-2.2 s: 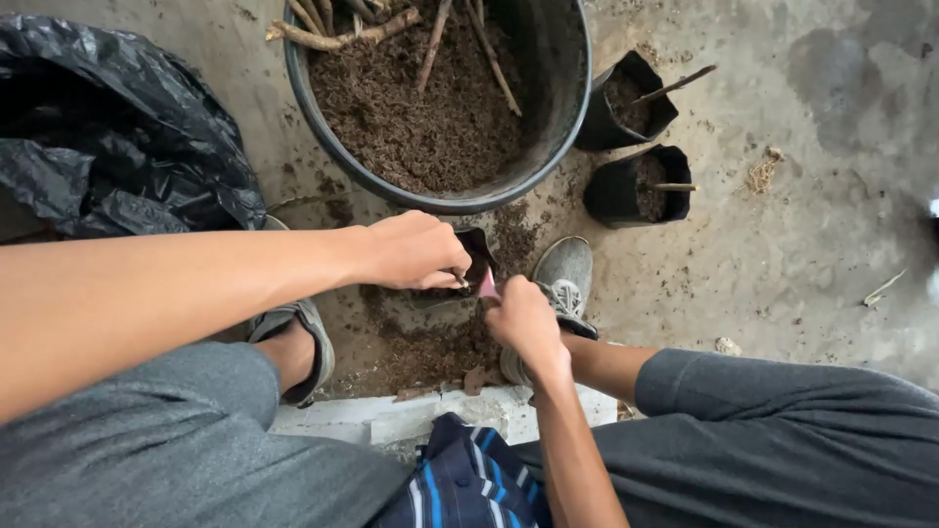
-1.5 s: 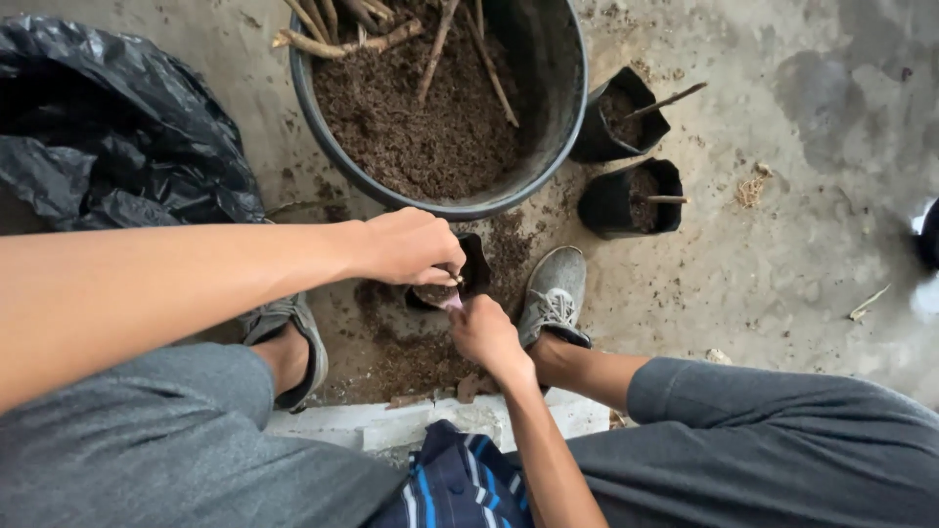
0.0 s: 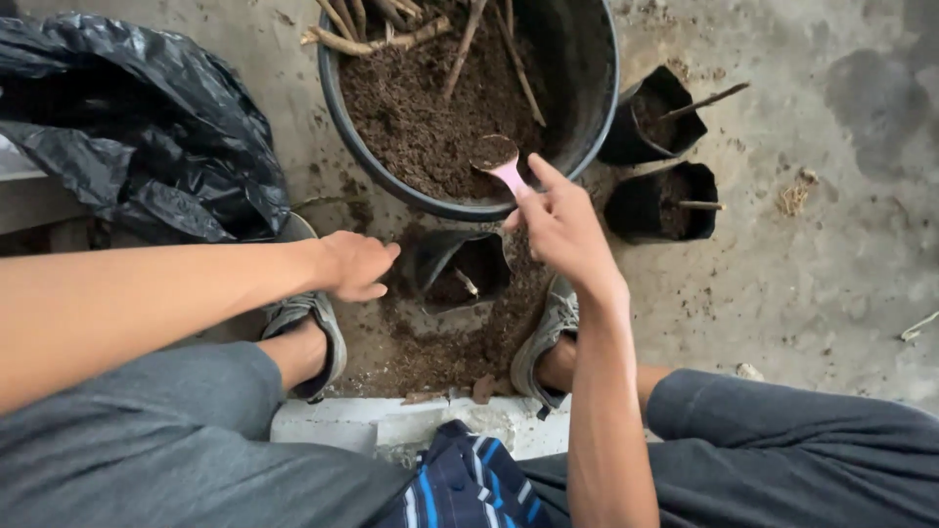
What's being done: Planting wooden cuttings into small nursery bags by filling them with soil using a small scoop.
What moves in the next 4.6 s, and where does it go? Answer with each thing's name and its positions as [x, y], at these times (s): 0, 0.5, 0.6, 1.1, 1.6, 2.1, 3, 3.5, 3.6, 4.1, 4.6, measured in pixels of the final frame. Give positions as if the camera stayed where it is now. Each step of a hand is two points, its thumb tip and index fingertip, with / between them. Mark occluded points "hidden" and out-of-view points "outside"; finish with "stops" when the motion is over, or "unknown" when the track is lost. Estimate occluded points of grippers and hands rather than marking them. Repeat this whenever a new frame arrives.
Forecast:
left hand: [384, 290]/[389, 249] [395, 279]/[373, 280] [406, 256]/[383, 271] [422, 210]/[417, 222] [359, 290]/[377, 305] [352, 278]/[347, 285] [443, 290]/[419, 258] [414, 268]/[414, 260] [432, 279]/[418, 263] [411, 229]/[403, 227] [493, 270]/[434, 229]
right hand: [522, 188]/[532, 158] [568, 251]/[554, 255] [555, 253]/[567, 261] [524, 250]/[548, 254] [508, 191]/[478, 202] [501, 221]/[490, 236] [484, 282]/[502, 272] [504, 278]/[511, 283] [501, 269]/[507, 257] [517, 281]/[503, 295] [519, 270]/[495, 272]

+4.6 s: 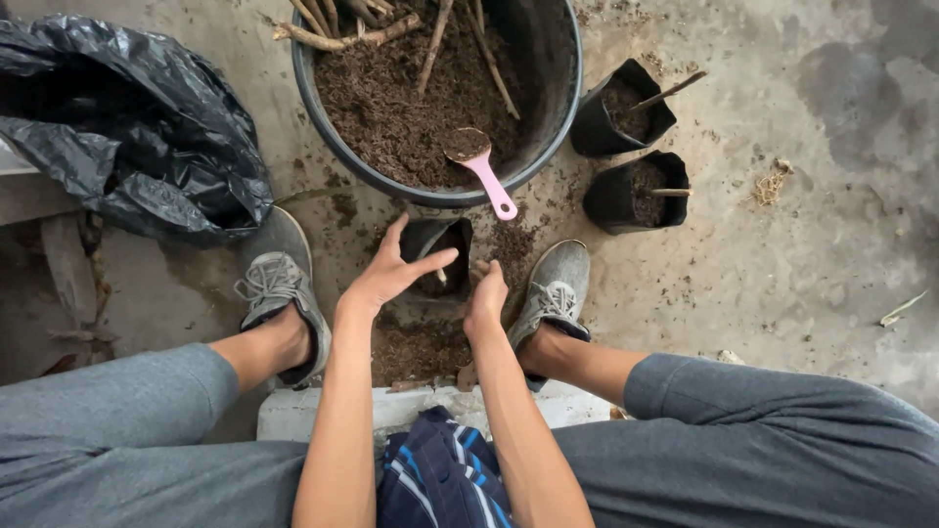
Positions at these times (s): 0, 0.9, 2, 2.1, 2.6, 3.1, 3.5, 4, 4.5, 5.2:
pink plastic scoop: [481, 167] [477, 162] [481, 270] [469, 270] [463, 271] [473, 271] hidden hidden hidden hidden
small black nursery bag: [436, 258] [412, 284] stops
short wooden cutting: [440, 274] [432, 273] [426, 279] [426, 280] [440, 284] [450, 289] [448, 291] [462, 289] stops
left hand: [459, 253]/[406, 218] [404, 232]/[406, 214] [412, 266]/[416, 261] [417, 272]/[423, 265] [430, 285]/[436, 281] [438, 286]/[440, 284] [436, 293]/[440, 284] [453, 291]/[450, 284] [446, 283]/[439, 280] [449, 284]/[446, 280]
right hand: [494, 259]/[473, 262] [471, 176]/[501, 166] [501, 279]/[498, 263] [491, 282]/[490, 272] [479, 282]/[478, 273] [500, 289]/[508, 294] [481, 264]/[491, 265] [487, 271]/[501, 266] [492, 263]/[510, 260] [479, 268]/[498, 265]

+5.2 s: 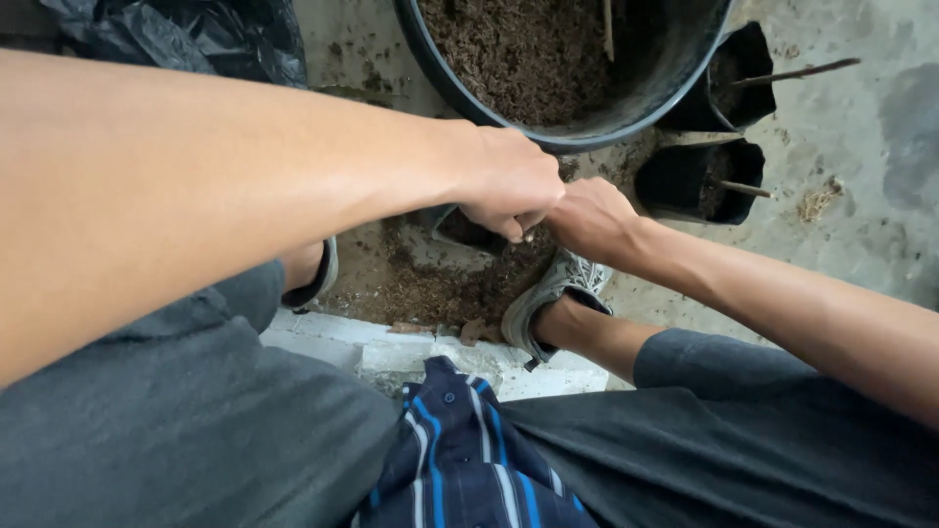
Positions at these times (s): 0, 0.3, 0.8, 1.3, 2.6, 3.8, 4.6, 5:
pink plastic scoop: hidden hidden [545, 246] [512, 240] [533, 223] [532, 231] [572, 230] [660, 113]
left hand: [517, 235]/[513, 229] [515, 238]/[511, 232] [524, 247]/[525, 220] [529, 233]/[521, 226] [525, 232]/[520, 225] [527, 227]/[521, 222] [523, 242]/[517, 222] [470, 182]/[431, 176]
right hand: [538, 222]/[558, 223] [558, 229]/[571, 235] [550, 268]/[546, 254] [514, 263]/[513, 246] [533, 238]/[542, 243] [539, 253]/[542, 251] [586, 253]/[568, 236] [680, 178]/[690, 142]

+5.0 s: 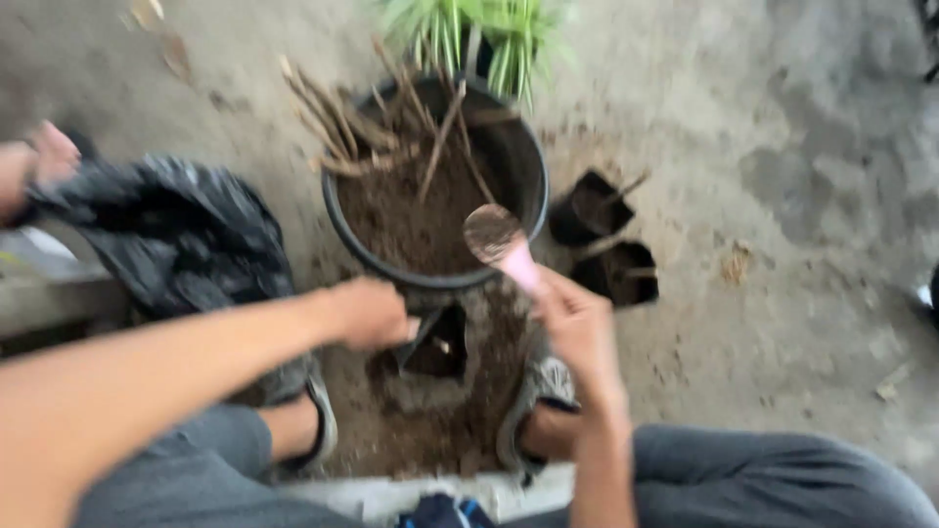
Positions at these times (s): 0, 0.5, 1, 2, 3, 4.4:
pink plastic scoop: [509, 254] [454, 270] stops
short wooden cutting: [445, 348] [445, 348] [441, 340] [446, 334] [440, 336] [422, 327]
left hand: [410, 328]/[384, 331] [383, 313]/[364, 329] [383, 325]/[385, 338] [388, 301]/[394, 328] [406, 333]/[393, 319] [389, 315]/[389, 314]
right hand: [536, 288]/[533, 265] [492, 292]/[492, 269] [495, 317]/[503, 316] [500, 326]/[470, 338] [475, 345]/[482, 333] [476, 336]/[473, 341]

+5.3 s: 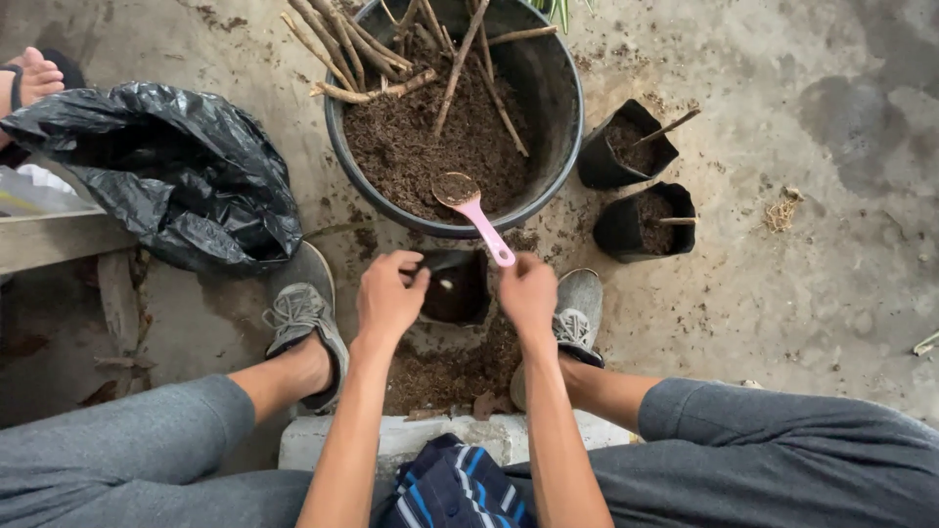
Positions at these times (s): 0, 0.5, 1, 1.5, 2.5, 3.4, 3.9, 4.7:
left hand: [425, 274]/[420, 261] [438, 247]/[412, 243] [406, 254]/[419, 268] [388, 245]/[401, 248] [450, 317]/[434, 266] [428, 271]/[412, 259] [378, 250]/[372, 254] outside/[543, 494]
right hand: [500, 262]/[491, 268] [550, 247]/[532, 248] [499, 247]/[490, 260] [517, 281]/[515, 285] [493, 275]/[490, 264] [498, 266]/[495, 267] [501, 255]/[516, 228] [480, 190]/[504, 184]

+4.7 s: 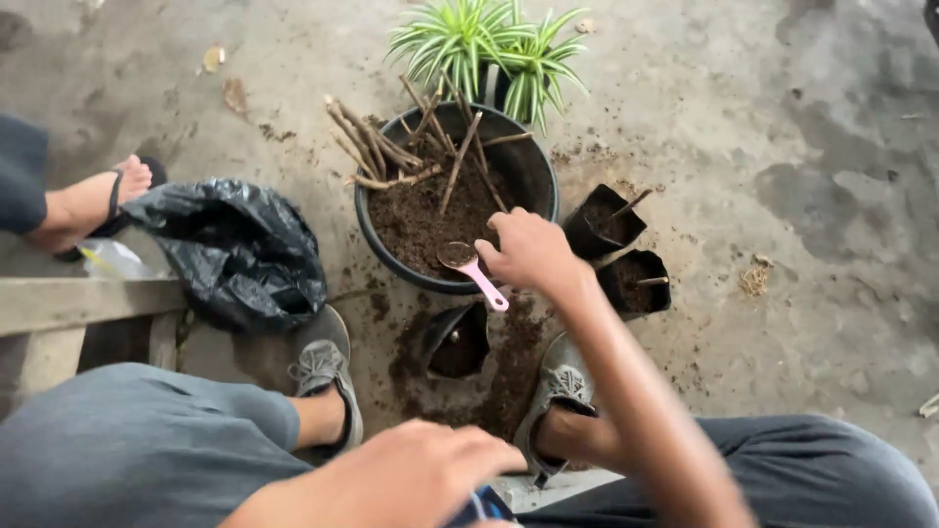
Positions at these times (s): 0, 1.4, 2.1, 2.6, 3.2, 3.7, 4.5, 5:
pink plastic scoop: [472, 271] [475, 235] [428, 186] [428, 197] [467, 234] [506, 206] [495, 249] [485, 254]
left hand: [494, 522]/[522, 463] [511, 305]/[565, 295] [440, 316]/[454, 247] [432, 326]/[458, 255] [423, 323]/[454, 260] stops
right hand: [477, 241]/[497, 238] [477, 222]/[500, 233] [449, 189]/[455, 183] [440, 202]/[453, 200] [473, 234]/[493, 237] [502, 196]/[537, 203] [488, 230]/[517, 246] [479, 238]/[506, 255]

